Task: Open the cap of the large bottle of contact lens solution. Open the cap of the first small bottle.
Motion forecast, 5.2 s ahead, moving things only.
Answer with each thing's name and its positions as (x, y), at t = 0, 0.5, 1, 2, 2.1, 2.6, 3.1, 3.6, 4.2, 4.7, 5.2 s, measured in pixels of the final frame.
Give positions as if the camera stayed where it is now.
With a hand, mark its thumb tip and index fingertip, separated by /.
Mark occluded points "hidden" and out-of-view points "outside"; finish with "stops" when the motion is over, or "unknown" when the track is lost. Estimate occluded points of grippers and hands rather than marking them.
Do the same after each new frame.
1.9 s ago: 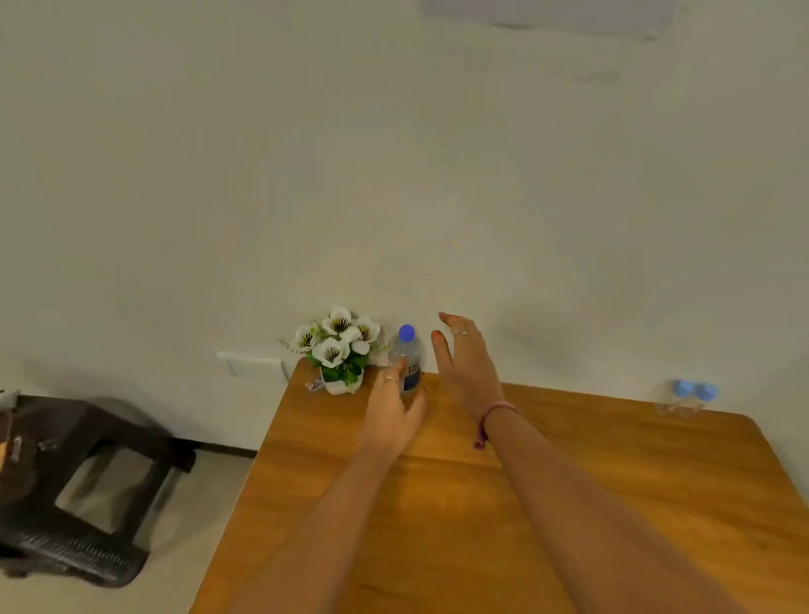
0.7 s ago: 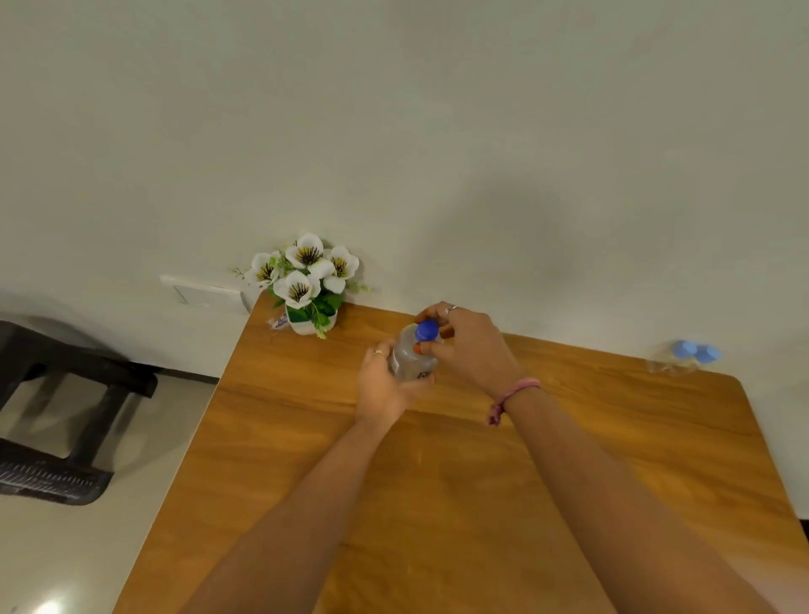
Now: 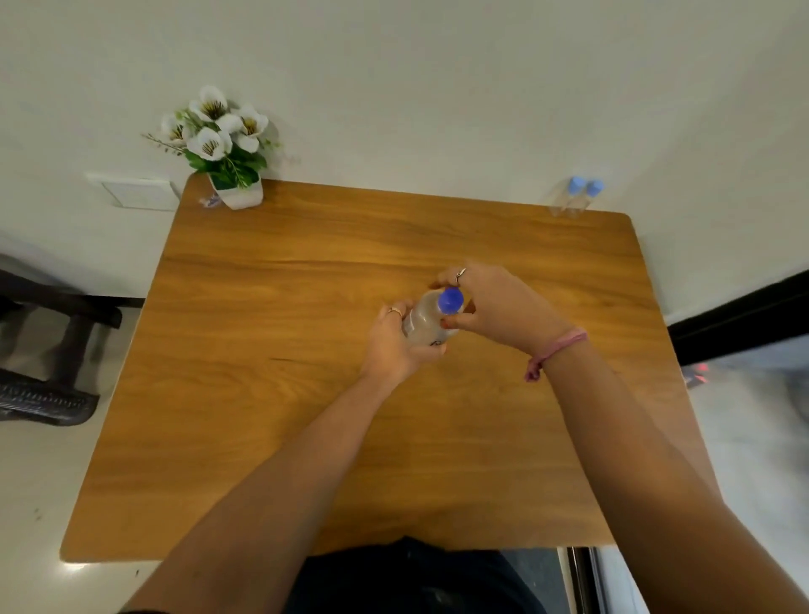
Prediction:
large clear solution bottle: (430, 319) (446, 337) (454, 332) (447, 335) stops
dark blue bottle cap: (451, 300) (469, 325) (487, 307) (483, 354) stops
small clear travel bottle: (565, 200) (565, 200) (565, 200) (565, 200) (565, 200) (565, 200) (565, 200) (565, 200) (551, 195) (536, 190) (559, 29)
small light blue cap: (576, 185) (576, 185) (576, 185) (576, 185) (576, 185) (576, 185) (576, 185) (576, 185) (568, 195) (564, 165) outside
left hand: (447, 348)/(414, 311) (464, 367)/(432, 332) (473, 359)/(440, 324) (401, 343)/(393, 316) (399, 336)/(393, 313) (400, 317)/(401, 294) (425, 251)/(431, 232) (448, 229)/(456, 215) (464, 228)/(474, 216) (511, 208)/(505, 185) (616, 30)/outside
right hand: (439, 318)/(429, 284) (461, 335)/(447, 301) (471, 313)/(483, 301) (479, 364)/(478, 340) (477, 364)/(477, 340) (479, 371)/(480, 336) (579, 229)/(593, 200) (581, 198)/(587, 177) (570, 195)/(574, 190) (562, 160)/(568, 149) outside

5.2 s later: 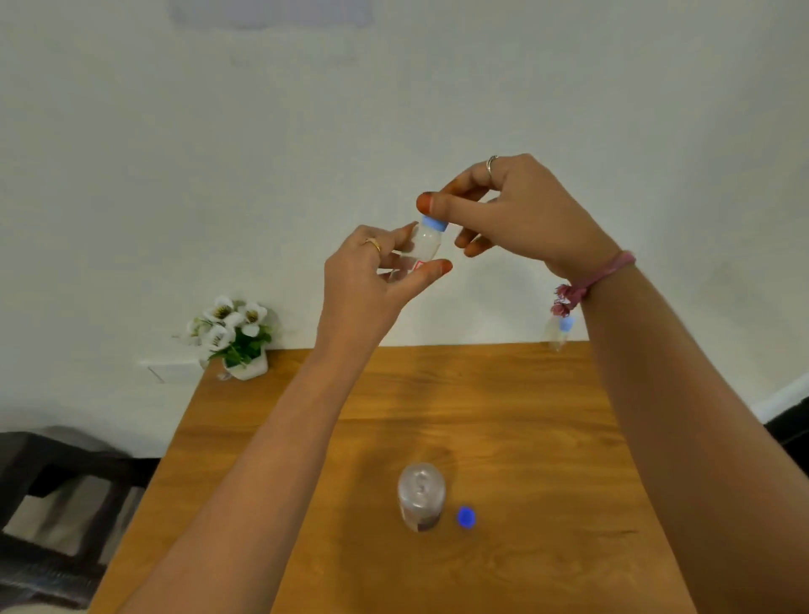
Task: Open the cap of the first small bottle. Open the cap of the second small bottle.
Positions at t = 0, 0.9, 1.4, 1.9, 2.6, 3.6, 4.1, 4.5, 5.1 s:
small clear travel bottle: (422, 249) (225, 247) (211, 282) (228, 308) (338, 498) (374, 571) stops
small light blue cap: (434, 223) (168, 195) (170, 232) (249, 255) (389, 502) (405, 574) stops
small clear travel bottle: (559, 337) (559, 337) (559, 337) (559, 337) (559, 337) (559, 337) (559, 337) (559, 337) (523, 321)
left hand: (445, 257)/(415, 222) (213, 280)/(189, 214) (198, 319)/(179, 247) (219, 342)/(214, 280) (344, 507)/(337, 478) (373, 593)/(368, 548) (355, 451)/(358, 433) (460, 374)/(468, 363) (488, 341)/(498, 332)
right hand: (423, 193)/(432, 202) (111, 229)/(115, 154) (129, 268)/(125, 225) (231, 300)/(221, 225) (378, 518)/(398, 496) (399, 592)/(413, 560) (490, 524)/(484, 503) (547, 380)/(546, 368) (557, 320)/(557, 312)

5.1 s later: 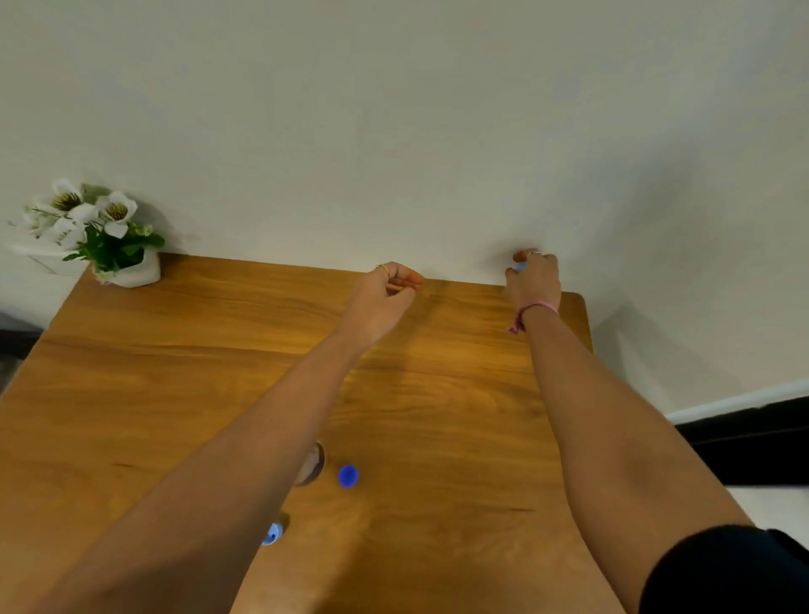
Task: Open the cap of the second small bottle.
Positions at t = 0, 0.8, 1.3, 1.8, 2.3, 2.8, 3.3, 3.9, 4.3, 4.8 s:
small clear travel bottle: (460, 270) (332, 223) (26, 245) outside outside (101, 441) (298, 553) (311, 547) (312, 547) (306, 554)
small light blue cap: (520, 266) (324, 178) outside outside outside (153, 418) (366, 538) (355, 548) stops
left hand: (409, 291)/(423, 281) (334, 238)/(305, 203) outside outside outside (74, 512)/(51, 441) (306, 575)/(301, 531) (319, 563)/(303, 531) (318, 561)/(303, 525) (319, 574)/(295, 519)
right hand: (514, 270)/(518, 258) (294, 190)/(311, 168) outside outside outside (158, 448)/(173, 359) (352, 545)/(374, 515) (351, 562)/(360, 520) (350, 566)/(363, 516) (351, 579)/(365, 512)

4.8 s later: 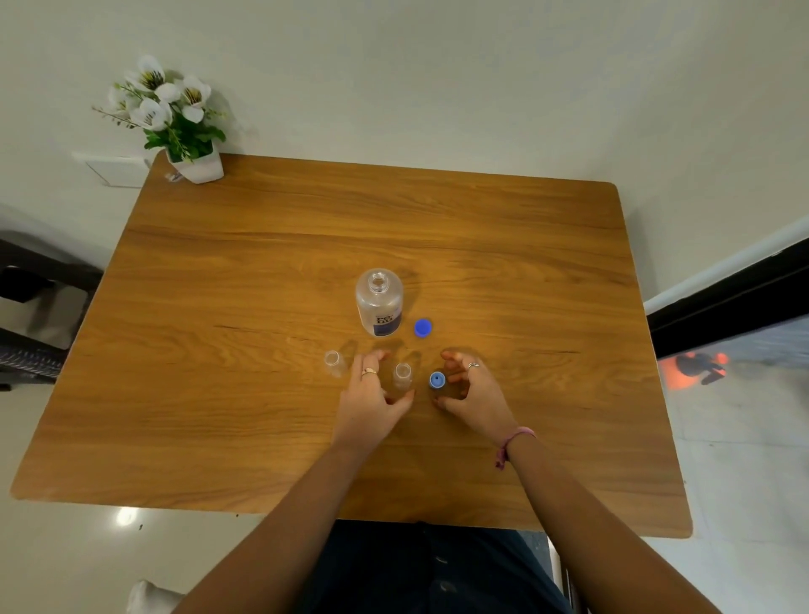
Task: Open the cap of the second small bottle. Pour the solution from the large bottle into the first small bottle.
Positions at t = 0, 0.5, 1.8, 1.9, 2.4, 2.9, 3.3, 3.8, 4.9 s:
large clear solution bottle: (379, 303) (379, 303) (404, 156) (415, 102) outside outside outside outside outside
small clear travel bottle: (335, 362) (335, 362) (296, 106) (301, 46) outside outside outside outside outside
left hand: (413, 392)/(387, 355) (353, 388)/(311, 344) (314, 134)/(290, 104) (318, 71)/(298, 51) outside outside outside outside outside
right hand: (435, 402)/(441, 355) (416, 342)/(419, 293) (369, 168)/(419, 110) (376, 114)/(434, 32) outside outside unknown

